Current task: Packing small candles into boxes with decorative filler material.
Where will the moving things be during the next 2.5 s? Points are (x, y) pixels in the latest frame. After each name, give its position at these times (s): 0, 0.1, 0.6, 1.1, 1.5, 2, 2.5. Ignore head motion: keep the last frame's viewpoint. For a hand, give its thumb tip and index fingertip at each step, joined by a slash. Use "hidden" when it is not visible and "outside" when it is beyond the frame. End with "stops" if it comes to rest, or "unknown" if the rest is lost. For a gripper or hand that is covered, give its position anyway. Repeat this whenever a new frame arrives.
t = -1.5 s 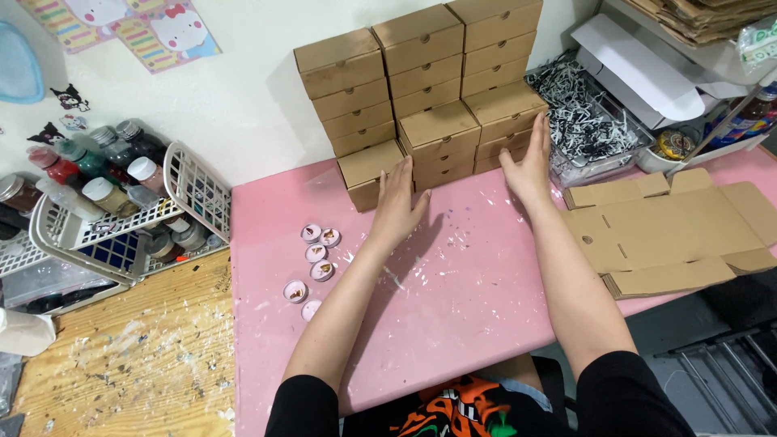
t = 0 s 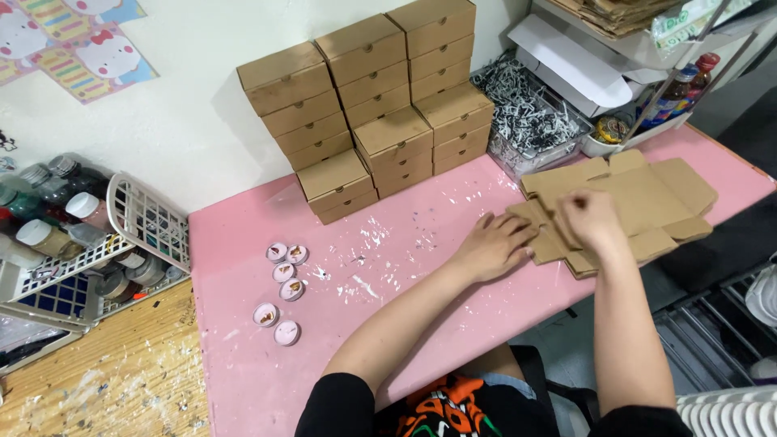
brown die-cut cardboard box blank: (619, 206) (629, 197) (427, 173) (367, 194) (380, 211) (392, 220) (387, 183)
left hand: (530, 253)/(535, 231) (530, 253)/(534, 232) (417, 239)/(365, 146) (346, 219)/(305, 185) (362, 242)/(322, 189) (401, 305)/(360, 219) (378, 236)/(351, 209)
right hand: (560, 202)/(566, 199) (586, 185)/(590, 188) (471, 243)/(463, 235) (453, 252)/(431, 203) (445, 245)/(434, 171) (446, 234)/(439, 175) (421, 233)/(436, 173)

